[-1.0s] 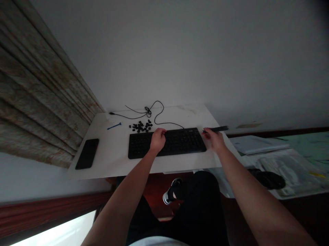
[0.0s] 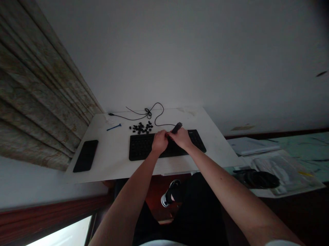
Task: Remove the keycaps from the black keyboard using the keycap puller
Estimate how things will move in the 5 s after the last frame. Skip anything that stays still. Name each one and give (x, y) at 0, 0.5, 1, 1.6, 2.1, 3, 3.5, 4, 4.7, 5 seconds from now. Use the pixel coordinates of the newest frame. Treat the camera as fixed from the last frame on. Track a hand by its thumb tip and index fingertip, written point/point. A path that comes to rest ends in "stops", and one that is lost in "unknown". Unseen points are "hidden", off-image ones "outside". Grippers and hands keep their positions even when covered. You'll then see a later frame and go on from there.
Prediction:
black keycap puller: (175, 131) (179, 131) (177, 130) (172, 129) (172, 129) (200, 115) (215, 133) (214, 133) (214, 131) (187, 127)
black keycap: hidden hidden hidden hidden hidden (168, 137) (167, 136) (153, 129) hidden hidden
left hand: (164, 137)/(168, 137) (164, 136)/(169, 136) (167, 140)/(169, 138) (168, 139)/(168, 139) (167, 138)/(168, 138) (169, 139)/(169, 136) (168, 137)/(169, 135) (155, 130)/(154, 128) (168, 139)/(172, 133) (169, 140)/(172, 130)
right hand: (169, 133)/(170, 137) (169, 134)/(170, 134) (170, 134)/(169, 134) (168, 133)/(167, 136) (168, 134)/(167, 136) (187, 120)/(189, 120) (203, 131)/(204, 133) (203, 131)/(203, 134) (202, 129)/(202, 132) (178, 130)/(179, 132)

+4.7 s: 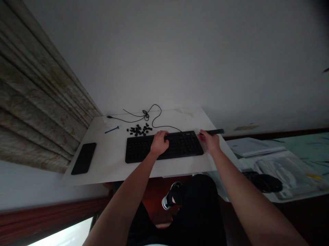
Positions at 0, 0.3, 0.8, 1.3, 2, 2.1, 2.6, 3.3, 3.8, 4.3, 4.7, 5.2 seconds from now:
black keycap puller: (211, 133) (182, 128) (173, 131) (176, 131) (170, 129) (169, 129) (169, 128) (171, 130) (171, 118) (211, 134) stops
black keycap: hidden hidden hidden hidden hidden hidden hidden hidden (168, 138) (165, 136) (161, 132) (155, 131)
left hand: (165, 141)/(169, 135) (165, 142)/(169, 132) (166, 139)/(167, 138) (164, 140)/(168, 139) (165, 140)/(167, 140) (164, 140)/(167, 140) (163, 140)/(167, 138) (166, 141)/(168, 140) (167, 140)/(169, 138) (165, 136)/(167, 135) (161, 135)/(164, 131) (156, 133)/(158, 131)
right hand: (198, 131)/(199, 133) (174, 132)/(175, 134) (167, 135)/(169, 139) (168, 136)/(169, 137) (167, 135)/(169, 138) (166, 135)/(169, 138) (166, 135)/(169, 138) (166, 136)/(167, 139) (165, 127)/(167, 129) (199, 131)/(200, 135) (201, 133)/(199, 138) (200, 132)/(199, 138)

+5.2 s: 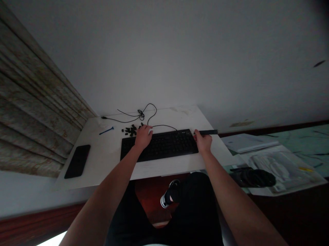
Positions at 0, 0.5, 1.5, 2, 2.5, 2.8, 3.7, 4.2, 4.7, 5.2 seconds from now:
black keycap puller: (206, 133) (207, 133) (189, 125) (207, 132) (207, 131) (206, 130) (178, 127) (176, 128) (176, 125) (179, 128)
left hand: (152, 133)/(153, 130) (167, 141)/(170, 135) (156, 139)/(160, 134) (156, 139)/(160, 135) (157, 139)/(161, 135) (160, 139)/(164, 135) (166, 135)/(168, 136) (167, 136)/(168, 137) (168, 139)/(169, 138) (170, 139)/(170, 138)
right hand: (196, 130)/(195, 136) (195, 130)/(196, 133) (180, 127)/(182, 130) (196, 129)/(197, 132) (196, 130)/(197, 132) (194, 128)/(195, 131) (170, 132)/(175, 137) (168, 133)/(171, 135) (167, 133)/(170, 132) (170, 131)/(171, 133)

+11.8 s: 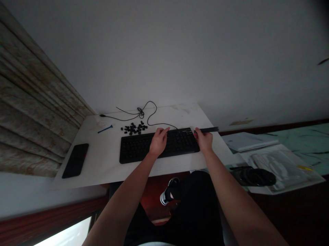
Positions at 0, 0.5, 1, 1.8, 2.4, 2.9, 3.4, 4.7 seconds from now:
black keycap puller: (206, 131) (206, 130) (206, 130) (206, 130) (207, 130) (207, 129) (183, 126) (179, 126)
black keycap: (168, 132) (165, 135) (164, 132) (147, 126) stops
left hand: (166, 134)/(169, 128) (163, 132)/(164, 132) (161, 129)/(164, 130) (146, 125)/(148, 125) (167, 133)/(170, 131) (169, 136)/(173, 133) (173, 136)/(174, 133) (175, 137)/(174, 136)

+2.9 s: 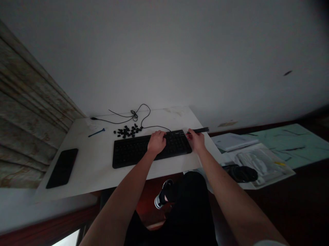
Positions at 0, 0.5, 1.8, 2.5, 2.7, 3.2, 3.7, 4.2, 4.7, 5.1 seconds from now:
black keycap puller: (198, 131) (175, 128) (172, 128) (170, 129) (172, 125) (183, 121) (173, 128) (170, 129) (171, 110) (199, 131)
right hand: (188, 128)/(188, 133) (168, 132)/(172, 137) (167, 134)/(168, 136) (166, 134)/(169, 138) (166, 126)/(168, 131) (174, 126)/(175, 129) (168, 132)/(169, 138) (166, 133)/(168, 137) (166, 117)/(168, 120) (189, 129)/(188, 132)

